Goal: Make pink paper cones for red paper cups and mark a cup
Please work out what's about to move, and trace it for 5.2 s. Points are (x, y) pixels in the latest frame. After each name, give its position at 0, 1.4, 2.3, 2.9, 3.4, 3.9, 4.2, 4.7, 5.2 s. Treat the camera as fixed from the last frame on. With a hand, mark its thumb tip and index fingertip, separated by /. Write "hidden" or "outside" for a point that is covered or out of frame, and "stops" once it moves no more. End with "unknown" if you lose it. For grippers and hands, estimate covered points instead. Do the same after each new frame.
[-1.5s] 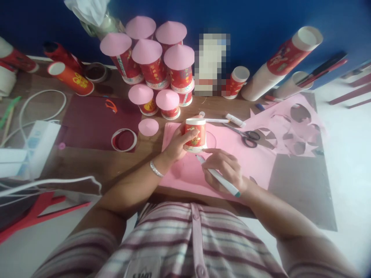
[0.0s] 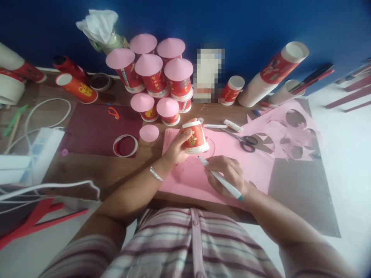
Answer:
white marker with green end: (221, 178) (230, 179) (221, 176) (222, 176) (223, 176) (224, 175) (224, 176) stops
left hand: (192, 129)/(198, 122) (191, 131)/(199, 130) (197, 134)/(200, 130) (199, 135)/(201, 131) (200, 135)/(201, 130) (201, 135)/(203, 130) (201, 136)/(203, 132) (197, 133)/(202, 131) (187, 126)/(197, 124)
right hand: (207, 168)/(206, 169) (213, 165)/(211, 163) (207, 166)/(209, 166) (208, 165)/(210, 165) (209, 164)/(210, 165) (210, 165)/(211, 165) stops

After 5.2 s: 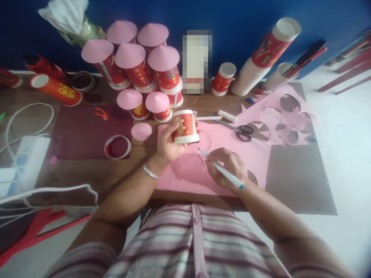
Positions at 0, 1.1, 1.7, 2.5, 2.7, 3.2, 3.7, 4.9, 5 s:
white marker with green end: (223, 170) (225, 154) (215, 165) stops
left hand: (179, 121)/(190, 118) (178, 121)/(186, 119) (189, 126)/(194, 121) (190, 127)/(193, 124) (190, 127)/(194, 122) (191, 128)/(195, 119) (191, 129)/(195, 122) stops
right hand: (207, 160)/(208, 161) (209, 147)/(210, 149) (201, 155)/(201, 157) stops

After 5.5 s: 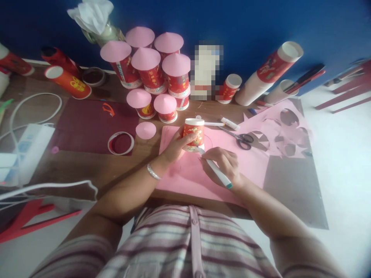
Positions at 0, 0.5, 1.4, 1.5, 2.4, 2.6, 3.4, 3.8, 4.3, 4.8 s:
left hand: (197, 133)/(199, 128) (198, 132)/(200, 127) (196, 132)/(198, 127) (195, 131)/(198, 125) (195, 131)/(197, 127) (195, 131)/(197, 126) (197, 132)/(198, 130) (197, 133)/(199, 129) (192, 129)/(197, 125) (191, 128)/(198, 126)

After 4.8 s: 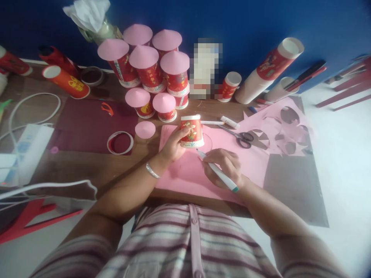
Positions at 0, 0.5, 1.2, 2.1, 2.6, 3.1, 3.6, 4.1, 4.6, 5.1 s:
left hand: (190, 126)/(197, 125) (193, 132)/(196, 126) (193, 128)/(199, 128) (195, 130)/(199, 128) stops

